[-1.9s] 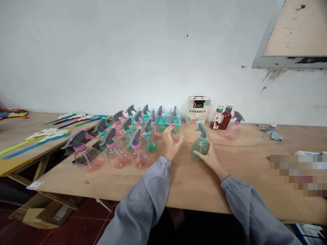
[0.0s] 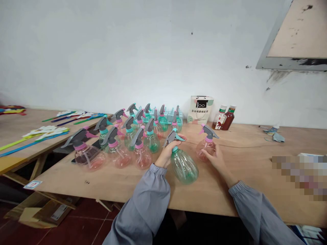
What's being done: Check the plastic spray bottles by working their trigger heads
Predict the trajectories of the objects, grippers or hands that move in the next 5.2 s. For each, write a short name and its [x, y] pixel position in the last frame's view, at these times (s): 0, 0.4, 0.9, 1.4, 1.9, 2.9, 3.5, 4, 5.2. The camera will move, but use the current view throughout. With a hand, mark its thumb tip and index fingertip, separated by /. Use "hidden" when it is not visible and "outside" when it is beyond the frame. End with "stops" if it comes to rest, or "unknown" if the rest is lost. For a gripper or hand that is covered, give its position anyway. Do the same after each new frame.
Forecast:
green spray bottle with grey trigger head: [182, 162] [183, 162] [182, 166] [182, 164] [171, 148] stops
pink spray bottle with grey trigger head: [206, 146] [206, 147] [205, 147] [206, 147] [206, 146] [205, 148] [206, 148] [206, 147] [203, 157]
left hand: [181, 142]/[181, 139] [179, 143]/[179, 141] [180, 146]/[181, 143] [177, 144]/[178, 144] [176, 136]/[175, 129] [175, 143]/[172, 141] stops
right hand: [202, 150]/[209, 141] [202, 150]/[208, 140] [202, 150]/[208, 141] [202, 150]/[208, 141] [202, 150]/[208, 141] [200, 135]/[198, 126] [203, 134]/[204, 127] [216, 129]/[215, 127] [210, 140]/[209, 139]

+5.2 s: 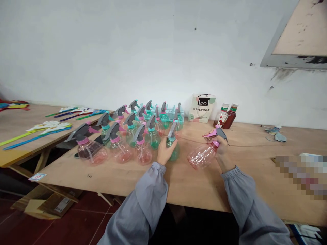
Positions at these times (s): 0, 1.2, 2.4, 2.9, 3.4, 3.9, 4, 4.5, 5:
green spray bottle with grey trigger head: [172, 146] [172, 146] [172, 145] [173, 145] [177, 146] [196, 152] [196, 152] [204, 153] [200, 154]
pink spray bottle with grey trigger head: [204, 153] [202, 153] [235, 145] [241, 131] [239, 128] stops
pink spray bottle with grey trigger head: [176, 119] [176, 119] [176, 119] [176, 119] [176, 119] [176, 119] [176, 119] [179, 125] [178, 141]
left hand: [176, 140]/[173, 137] [176, 140]/[174, 138] [176, 140]/[174, 138] [176, 141]/[174, 138] [182, 145]/[177, 140] [190, 149]/[185, 138] [179, 136]/[173, 129] [183, 132]/[176, 125] [184, 147]/[176, 137]
right hand: [211, 138]/[210, 136] [209, 139]/[209, 139] [228, 146]/[243, 141] [237, 133]/[247, 132] [234, 132]/[244, 130] [191, 143]/[192, 131] [194, 143]/[195, 131] [212, 131]/[205, 131] [205, 139]/[203, 133]

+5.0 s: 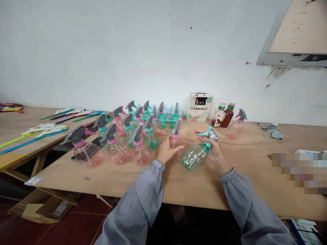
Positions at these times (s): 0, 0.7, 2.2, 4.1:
green spray bottle with grey trigger head: [198, 154] [199, 161] [197, 158] [246, 135]
right hand: [203, 139]/[201, 133] [204, 143]/[204, 140] [202, 141]/[201, 137] [197, 146]/[205, 131]

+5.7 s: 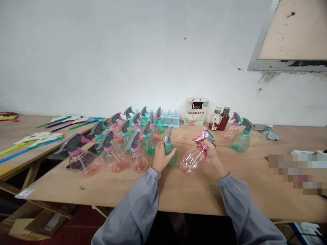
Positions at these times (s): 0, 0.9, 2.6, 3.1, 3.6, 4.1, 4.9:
pink spray bottle with grey trigger head: [195, 157] [195, 163] hidden hidden [259, 152] stops
green spray bottle with grey trigger head: [169, 150] [170, 150] [170, 150] [171, 151] [179, 153] [194, 158] [195, 161]
pink spray bottle with grey trigger head: [138, 157] [138, 157] [138, 157] [138, 157] [138, 157] [138, 157] [159, 150]
left hand: [174, 148]/[168, 143] [175, 149]/[170, 140] [174, 148]/[169, 144] [175, 149]/[170, 143] [181, 157]/[179, 144] [187, 165]/[188, 150] [166, 148]/[162, 145]
right hand: [200, 140]/[200, 138] [199, 144]/[198, 144] unknown

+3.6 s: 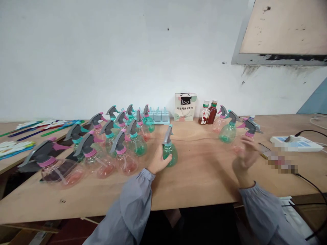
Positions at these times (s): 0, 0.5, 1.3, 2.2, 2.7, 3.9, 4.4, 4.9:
green spray bottle with grey trigger head: [169, 150] [183, 154] [184, 156] [183, 159] hidden [203, 134] [207, 129] [208, 124]
pink spray bottle with grey trigger head: [126, 159] [126, 159] [148, 149] [155, 150] stops
left hand: [171, 153]/[169, 141] [178, 161]/[178, 146] [156, 146]/[151, 143] [160, 147]/[155, 141] stops

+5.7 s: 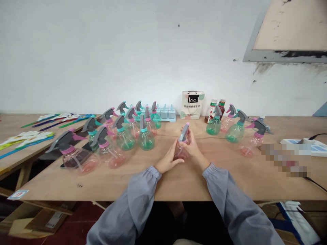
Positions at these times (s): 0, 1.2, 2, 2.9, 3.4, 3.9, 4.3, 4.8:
pink spray bottle with grey trigger head: [181, 146] [191, 155] [187, 156] [208, 147] [223, 141] [225, 134] stops
green spray bottle with grey trigger head: [146, 137] [153, 140] [154, 140] [155, 140] [154, 140] [156, 140] [158, 141] [182, 146]
left hand: [185, 161]/[181, 141] [160, 141]/[148, 133] [161, 143]/[149, 133] [161, 142]/[150, 133] [161, 143]/[150, 133] [162, 143]/[151, 134] [164, 145]/[154, 135] [185, 158]/[177, 141]
right hand: [178, 142]/[184, 128] [196, 138]/[196, 135] [193, 140]/[192, 135] [209, 127]/[207, 129] [220, 131]/[227, 130] [222, 130]/[230, 129] [225, 130]/[238, 128] [174, 141]/[181, 127]

